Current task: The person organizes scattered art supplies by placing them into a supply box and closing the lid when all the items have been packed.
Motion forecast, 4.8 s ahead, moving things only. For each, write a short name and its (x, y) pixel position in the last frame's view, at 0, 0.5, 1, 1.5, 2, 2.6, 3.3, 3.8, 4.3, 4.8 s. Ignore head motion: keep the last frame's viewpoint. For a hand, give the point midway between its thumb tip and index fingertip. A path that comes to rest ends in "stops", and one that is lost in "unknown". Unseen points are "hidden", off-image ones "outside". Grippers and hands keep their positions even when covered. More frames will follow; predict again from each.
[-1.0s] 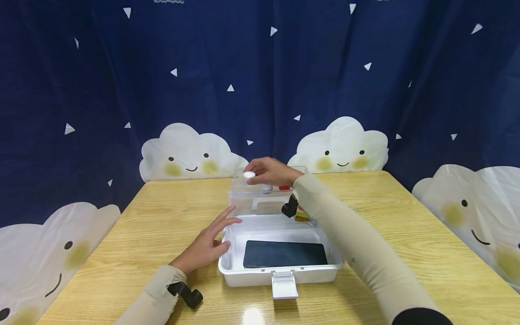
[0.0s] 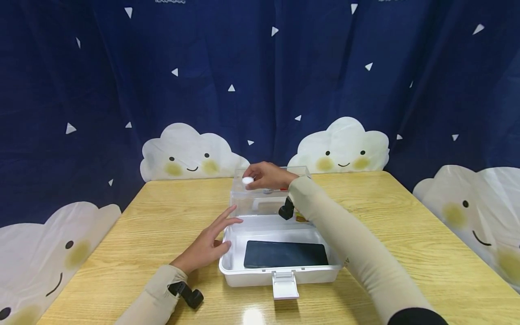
right hand: (248, 185) (247, 186) (247, 186) (247, 185) (248, 184) (256, 179) (282, 174) (306, 170) (321, 172) (320, 182)

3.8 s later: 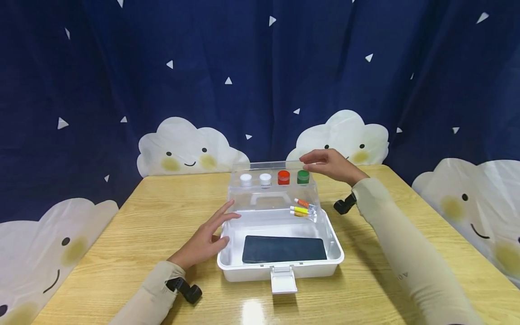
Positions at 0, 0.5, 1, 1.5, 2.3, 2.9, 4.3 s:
left hand: (236, 226) (237, 226) (237, 226) (228, 213) (212, 179) (216, 179) (234, 191)
right hand: (305, 165) (320, 167) (319, 177) (320, 178) (317, 177) (316, 174) (313, 185)

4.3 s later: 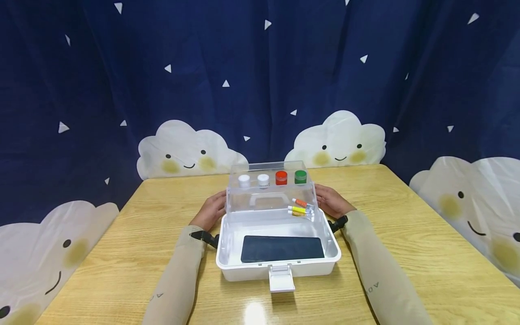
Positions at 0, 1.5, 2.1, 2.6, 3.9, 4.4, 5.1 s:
white plastic supply box with clear hinged lid: (276, 227) (276, 226) (276, 226) (276, 226) (274, 217) (274, 215) (274, 213)
left hand: (233, 192) (230, 188) (228, 190) (228, 192) (229, 182) (229, 181) (225, 175)
right hand: (311, 185) (312, 179) (315, 185) (316, 184) (317, 174) (319, 172) (322, 166)

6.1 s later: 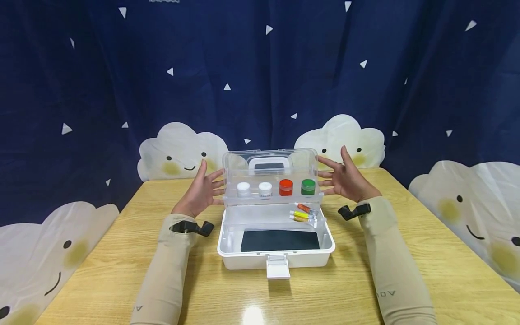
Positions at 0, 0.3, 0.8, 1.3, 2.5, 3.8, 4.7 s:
white plastic supply box with clear hinged lid: (275, 215) (274, 215) (273, 208) (273, 201) (273, 203) (273, 213) (274, 213)
right hand: (330, 153) (331, 153) (330, 152) (331, 153) (324, 156) (315, 198) (316, 207)

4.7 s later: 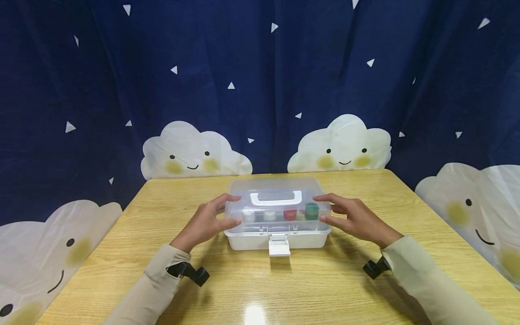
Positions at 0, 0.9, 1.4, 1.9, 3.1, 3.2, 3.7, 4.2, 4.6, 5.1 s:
left hand: (242, 210) (242, 212) (242, 213) (244, 211) (260, 217) (265, 221) (276, 226) (276, 224) (277, 218) (278, 211)

